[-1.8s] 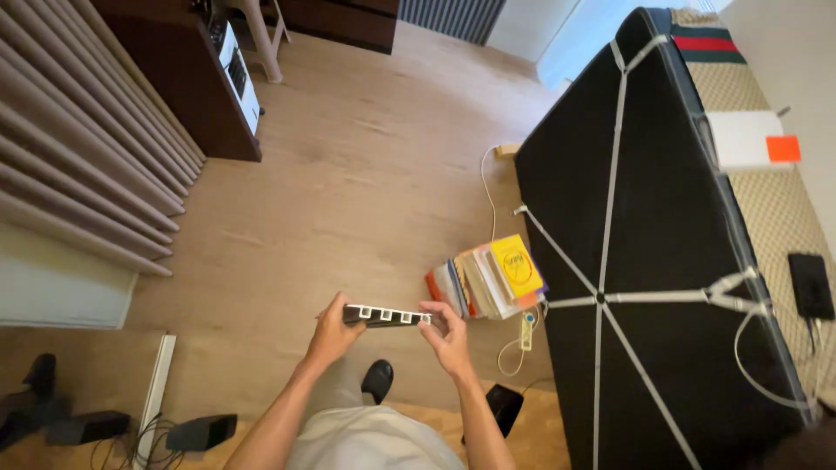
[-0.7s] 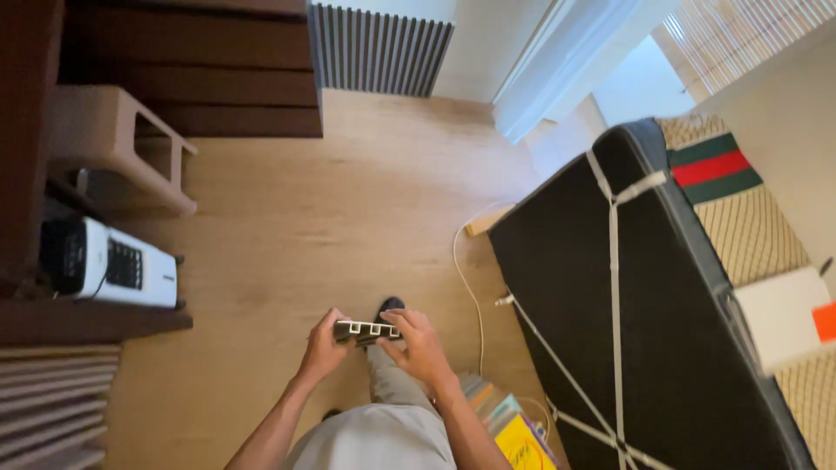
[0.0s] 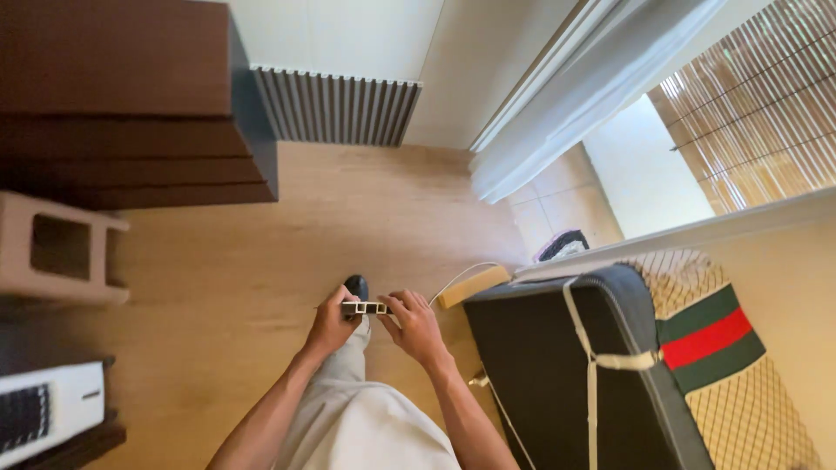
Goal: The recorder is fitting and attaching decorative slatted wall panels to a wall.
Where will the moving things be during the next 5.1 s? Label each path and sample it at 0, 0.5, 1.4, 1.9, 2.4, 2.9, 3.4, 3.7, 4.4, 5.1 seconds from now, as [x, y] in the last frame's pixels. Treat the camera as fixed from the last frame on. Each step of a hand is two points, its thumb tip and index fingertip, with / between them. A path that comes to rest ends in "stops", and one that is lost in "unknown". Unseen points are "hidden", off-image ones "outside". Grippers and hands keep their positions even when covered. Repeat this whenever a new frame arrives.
dark slatted wall panel: [370, 309] [423, 142] [471, 23] [443, 24] [435, 54] [424, 75] [421, 71] [419, 69] [426, 70] [434, 77]
left hand: [359, 312]/[351, 302] [408, 189]/[404, 177] [474, 83]/[457, 79] [467, 67]/[452, 63] [464, 76]/[455, 78] [445, 85]/[434, 93] [437, 81]/[427, 91] [435, 82]/[420, 91] [433, 88]/[418, 82] [434, 87]/[419, 81]
right hand: [380, 315]/[381, 297] [430, 177]/[430, 160] [481, 64]/[480, 57] [468, 59]/[467, 53] [467, 78]/[461, 73] [446, 87]/[443, 85] [438, 83]/[435, 80] [436, 84]/[434, 81] [467, 118]/[465, 118] [454, 97]/[450, 99]

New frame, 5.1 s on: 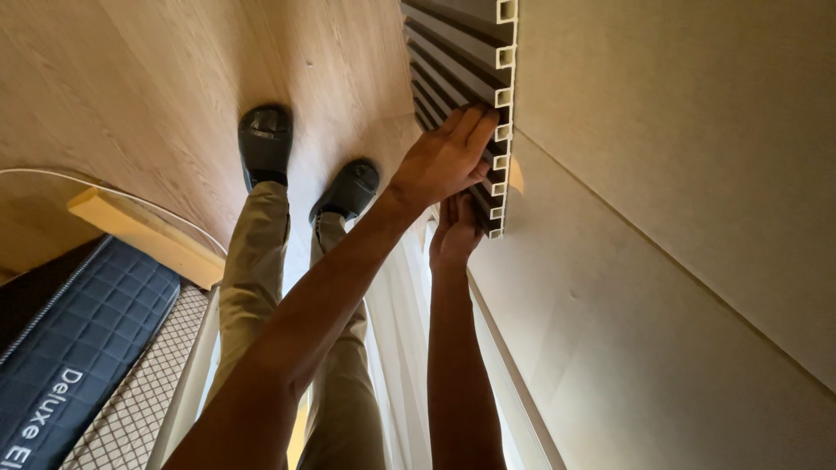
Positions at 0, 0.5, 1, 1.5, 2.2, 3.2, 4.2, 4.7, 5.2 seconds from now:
dark slatted wall panel: [478, 187] [475, 188] [453, 187] [453, 187] [453, 187] hidden hidden hidden hidden
left hand: [481, 159]/[494, 112] [476, 165]/[483, 111] [452, 165]/[447, 103] [286, 290]/[282, 307] unknown
right hand: [472, 198]/[473, 181] [458, 199]/[465, 184] [451, 207]/[443, 198] [365, 263]/[353, 288] unknown

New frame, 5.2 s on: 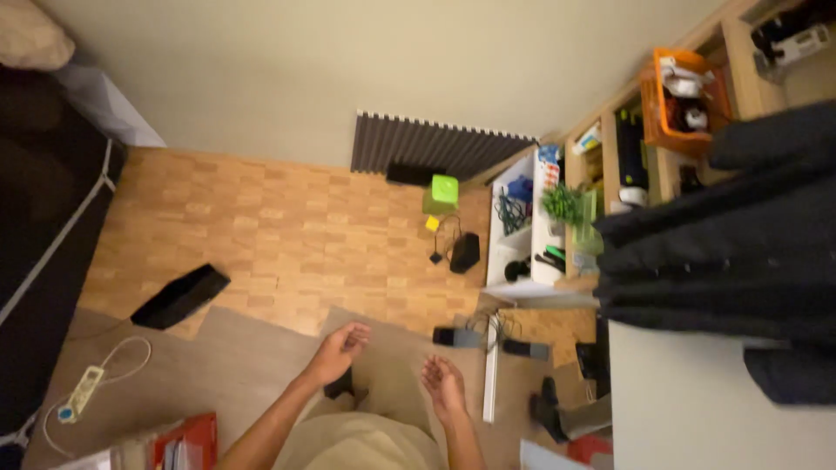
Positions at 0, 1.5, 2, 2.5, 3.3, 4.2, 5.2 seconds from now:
dark slatted wall panel: [374, 144] [374, 144] [375, 141] [370, 139] [357, 159] [309, 321] [302, 450]
left hand: [360, 346]/[368, 333] [394, 122]/[391, 123] [381, 111]/[378, 106] [372, 113]/[371, 107] [348, 129]/[341, 121] [310, 301]/[308, 302] [321, 461]/outside
right hand: [438, 361]/[433, 360] [399, 128]/[394, 118] [403, 138]/[398, 111] [402, 136]/[398, 109] [358, 131]/[349, 111] [303, 292]/[298, 299] outside

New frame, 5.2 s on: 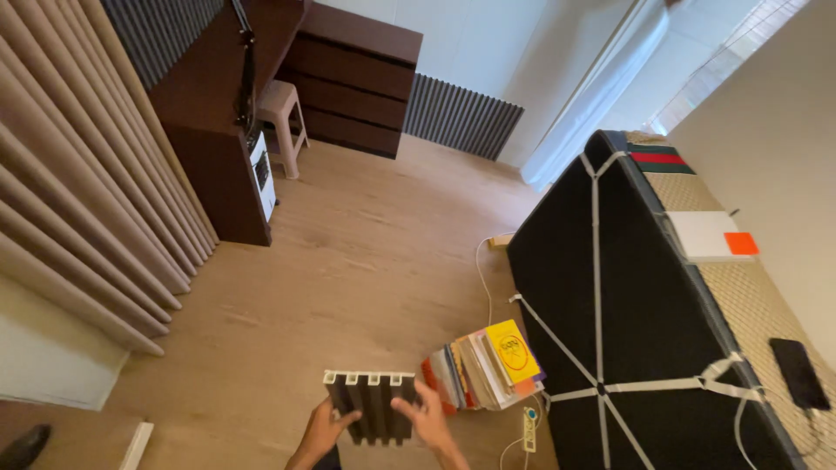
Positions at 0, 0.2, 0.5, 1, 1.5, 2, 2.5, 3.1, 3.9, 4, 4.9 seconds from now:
dark slatted wall panel: [372, 403] [368, 353] [366, 307] [387, 210] [414, 171] [447, 127] [487, 98] [517, 84] [548, 73] [549, 82] [536, 127]
left hand: [360, 411]/[351, 391] [348, 358]/[345, 347] [361, 303]/[353, 291] [398, 220]/[401, 212] [414, 174]/[415, 165] [430, 121]/[433, 118] [487, 88]/[490, 84] [517, 66]/[516, 62] [547, 80]/[550, 79] [550, 84]/[552, 83] [541, 115]/[542, 111]
right hand: [391, 403]/[393, 386] [389, 350]/[391, 336] [409, 309]/[417, 309] [408, 196]/[406, 185] [441, 171]/[444, 166] [471, 134]/[475, 130] [493, 102]/[497, 99] [528, 99]/[527, 96] [558, 69]/[558, 61] [556, 80]/[555, 74] [547, 122]/[544, 121]

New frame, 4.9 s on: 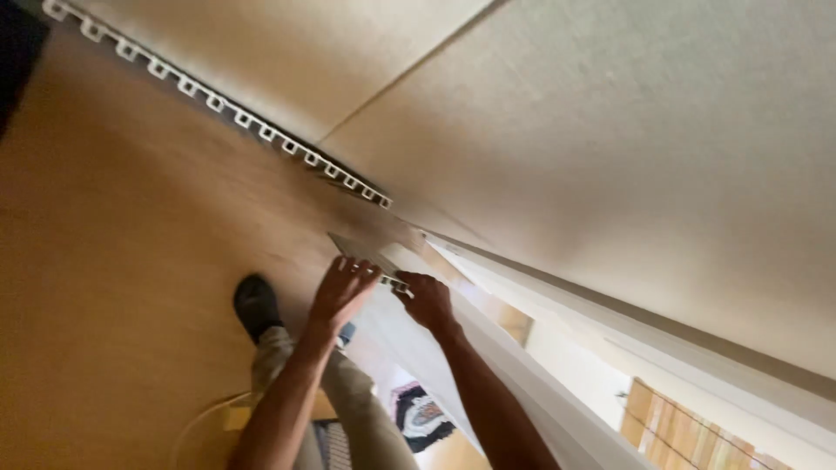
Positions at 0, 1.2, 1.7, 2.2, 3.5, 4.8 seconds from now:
dark slatted wall panel: [372, 265] [412, 192] [408, 188] [403, 192] [414, 189] [364, 320]
left hand: [407, 243]/[418, 233] [387, 176]/[407, 155] [392, 178]/[403, 155] [389, 184]/[402, 159] [403, 191]/[414, 166] outside
right hand: [396, 284]/[397, 269] [438, 214]/[446, 205] [433, 207]/[441, 198] [434, 220]/[459, 211] [467, 214]/[459, 210] [162, 358]/[155, 347]

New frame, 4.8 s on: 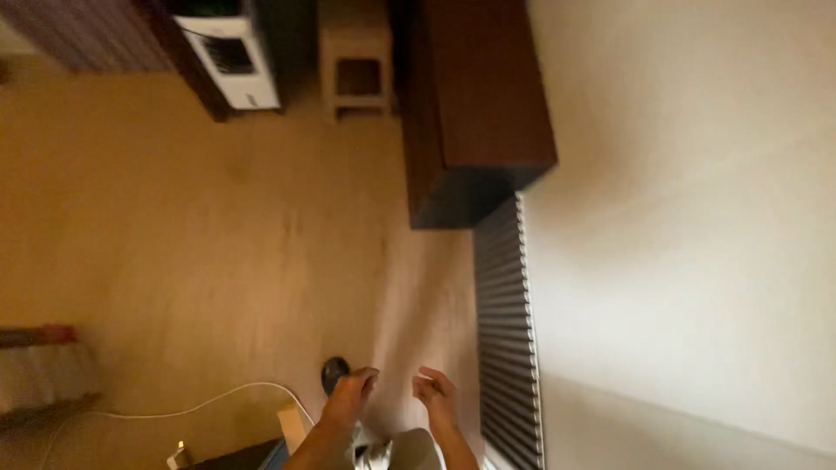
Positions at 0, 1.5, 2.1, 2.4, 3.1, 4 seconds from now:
left hand: [370, 377]/[376, 365] outside outside outside outside outside
right hand: [422, 373]/[419, 367] [12, 145]/[20, 154] outside outside outside outside

